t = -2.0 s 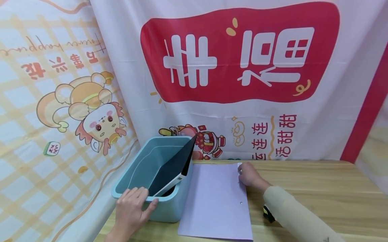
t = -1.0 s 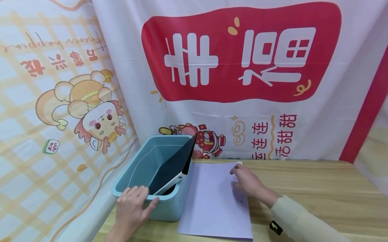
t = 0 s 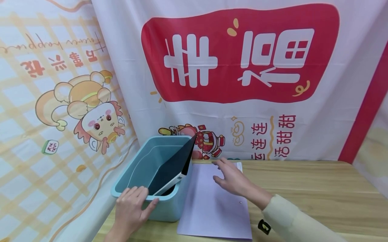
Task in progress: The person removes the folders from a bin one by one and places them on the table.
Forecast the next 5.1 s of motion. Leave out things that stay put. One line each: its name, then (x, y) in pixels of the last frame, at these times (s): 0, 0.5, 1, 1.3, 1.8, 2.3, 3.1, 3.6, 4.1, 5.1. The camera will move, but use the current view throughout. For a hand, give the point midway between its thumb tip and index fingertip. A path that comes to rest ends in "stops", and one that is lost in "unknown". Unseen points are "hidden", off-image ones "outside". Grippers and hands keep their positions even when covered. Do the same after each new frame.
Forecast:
black folder: (173, 170) (173, 170) (173, 170) (173, 170) (170, 169) (168, 168) (166, 166) (166, 163) (168, 162) (173, 158)
right hand: (209, 170) (201, 170) (190, 171) (181, 172) (174, 168) (169, 164) (162, 163) (165, 154) (172, 154) (184, 151)

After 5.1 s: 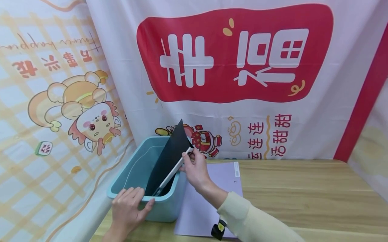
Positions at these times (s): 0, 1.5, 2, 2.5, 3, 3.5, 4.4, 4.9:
black folder: (169, 159) (174, 149) (175, 147) (177, 145) (182, 142) (187, 140) (193, 140) (196, 143)
right hand: (180, 151) (194, 143) (197, 144) (202, 141) (207, 137) (216, 135) (226, 127) (232, 128)

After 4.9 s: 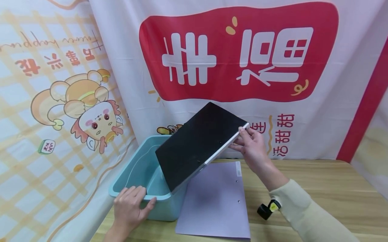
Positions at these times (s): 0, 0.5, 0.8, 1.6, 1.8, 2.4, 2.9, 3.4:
black folder: (198, 143) (203, 145) (207, 149) (217, 152) (220, 152) (231, 152) (238, 156) (247, 160)
right hand: (235, 127) (240, 127) (245, 127) (255, 127) (258, 126) (268, 123) (275, 124) (280, 125)

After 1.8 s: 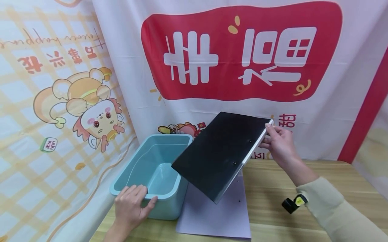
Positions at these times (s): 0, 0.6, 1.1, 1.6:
black folder: (221, 152) (232, 152) (239, 155) (249, 159)
right hand: (260, 126) (270, 123) (277, 124) (282, 125)

